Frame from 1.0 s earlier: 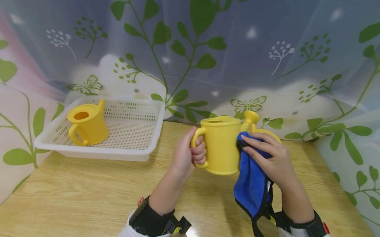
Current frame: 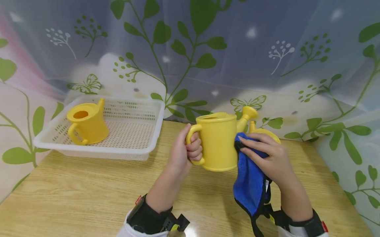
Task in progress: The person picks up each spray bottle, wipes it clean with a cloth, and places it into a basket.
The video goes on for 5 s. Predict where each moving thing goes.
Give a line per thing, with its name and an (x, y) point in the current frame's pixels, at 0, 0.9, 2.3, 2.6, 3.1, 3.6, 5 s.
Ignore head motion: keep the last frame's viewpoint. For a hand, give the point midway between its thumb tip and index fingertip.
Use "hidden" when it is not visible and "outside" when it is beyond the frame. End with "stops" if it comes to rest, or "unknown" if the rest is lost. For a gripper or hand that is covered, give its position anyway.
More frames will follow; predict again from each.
yellow watering can with sprinkler head: (218, 142) (216, 138) (222, 143) (215, 137) (213, 136) (223, 144) (224, 145)
left hand: (190, 132) (187, 130) (194, 135) (186, 130) (183, 129) (196, 135) (196, 135)
right hand: (238, 144) (238, 144) (242, 139) (237, 142) (236, 145) (242, 138) (242, 135)

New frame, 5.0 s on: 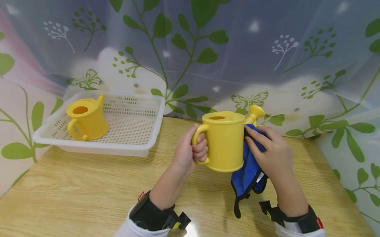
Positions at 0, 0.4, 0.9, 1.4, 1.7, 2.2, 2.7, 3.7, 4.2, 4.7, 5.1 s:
yellow watering can with sprinkler head: (224, 142) (217, 135) (222, 139) (229, 145) (229, 144) (219, 140) (209, 139) (205, 140) (202, 141) (195, 138) (214, 170)
blue cloth with black trim: (249, 167) (250, 173) (247, 168) (252, 163) (254, 161) (259, 160) (259, 162) (241, 178) (236, 174) (230, 169) (230, 159)
left hand: (197, 132) (189, 129) (195, 131) (206, 140) (208, 142) (212, 147) (211, 160) (208, 162) (210, 161) (213, 161) (215, 166)
right hand: (243, 132) (239, 139) (241, 136) (251, 130) (254, 128) (260, 127) (259, 128) (224, 151) (219, 150) (203, 139) (189, 138)

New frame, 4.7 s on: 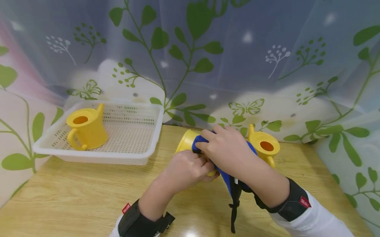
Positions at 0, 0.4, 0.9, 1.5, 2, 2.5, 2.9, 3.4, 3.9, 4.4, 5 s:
yellow watering can with sprinkler head: (194, 145) (213, 177) (199, 152) (202, 153) (205, 157) (209, 163) (209, 160) (204, 156) (208, 157) (211, 161) (213, 165)
blue cloth with black trim: (229, 174) (228, 165) (234, 172) (255, 177) (246, 171) (228, 161) (235, 161) (253, 169) (264, 173) (248, 162) (235, 153)
left hand: (211, 167) (213, 172) (212, 170) (209, 170) (210, 173) (215, 178) (212, 176) (208, 171) (211, 174) (214, 178) (216, 182)
right hand: (201, 146) (187, 145) (203, 148) (223, 158) (212, 152) (197, 144) (203, 146) (219, 151) (228, 152) (214, 146) (202, 140)

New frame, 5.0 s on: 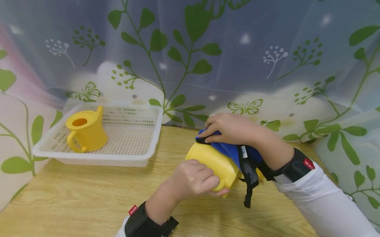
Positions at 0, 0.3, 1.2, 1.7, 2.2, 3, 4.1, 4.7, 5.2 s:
yellow watering can with sprinkler head: (213, 165) (211, 162) (208, 157) (209, 160) (214, 164) (213, 164) (212, 162) (216, 167) (215, 166)
blue cloth with black trim: (234, 153) (239, 156) (270, 172) (257, 166) (240, 154) (245, 158) (271, 176) (246, 158) (241, 154)
left hand: (216, 182) (214, 179) (210, 175) (211, 177) (215, 183) (214, 182) (211, 180) (216, 187) (213, 185)
right hand: (202, 141) (207, 142) (232, 149) (221, 145) (208, 141) (212, 142) (233, 153) (213, 142) (211, 140)

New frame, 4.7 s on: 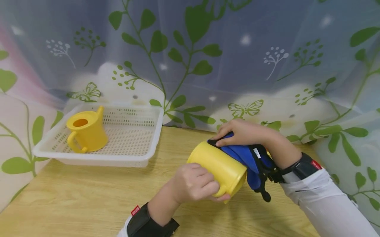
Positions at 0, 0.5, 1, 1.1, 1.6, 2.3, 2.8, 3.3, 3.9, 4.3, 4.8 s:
yellow watering can with sprinkler head: (217, 168) (215, 167) (208, 160) (207, 159) (209, 160) (215, 165) (218, 169) (216, 166) (211, 163) (208, 161) (201, 157)
blue cloth with black trim: (246, 159) (241, 155) (254, 164) (257, 166) (264, 172) (251, 164) (247, 159) (260, 168) (265, 172) (259, 170) (263, 169)
left hand: (216, 188) (214, 186) (207, 176) (206, 175) (208, 177) (214, 185) (217, 190) (213, 186) (209, 181) (207, 178) (201, 172)
right hand: (213, 142) (211, 141) (220, 145) (223, 146) (229, 151) (220, 151) (218, 150) (226, 153) (233, 157) (225, 152) (233, 156)

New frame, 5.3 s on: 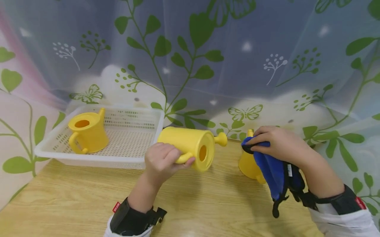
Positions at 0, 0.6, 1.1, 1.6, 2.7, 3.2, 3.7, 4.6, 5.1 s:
yellow watering can with sprinkler head: (186, 147) (163, 129) (138, 122) (123, 123) (117, 136) (116, 136) (114, 137) (118, 138) (118, 138)
blue cloth with black trim: (275, 170) (274, 187) (275, 188) (283, 189) (297, 186) (296, 186) (301, 186) stops
left hand: (185, 156) (148, 129) (119, 122) (107, 122) (118, 137) unknown
right hand: (247, 148) (257, 154) (259, 156) (269, 154) (284, 152) (281, 153) (285, 151) (288, 152) (289, 151)

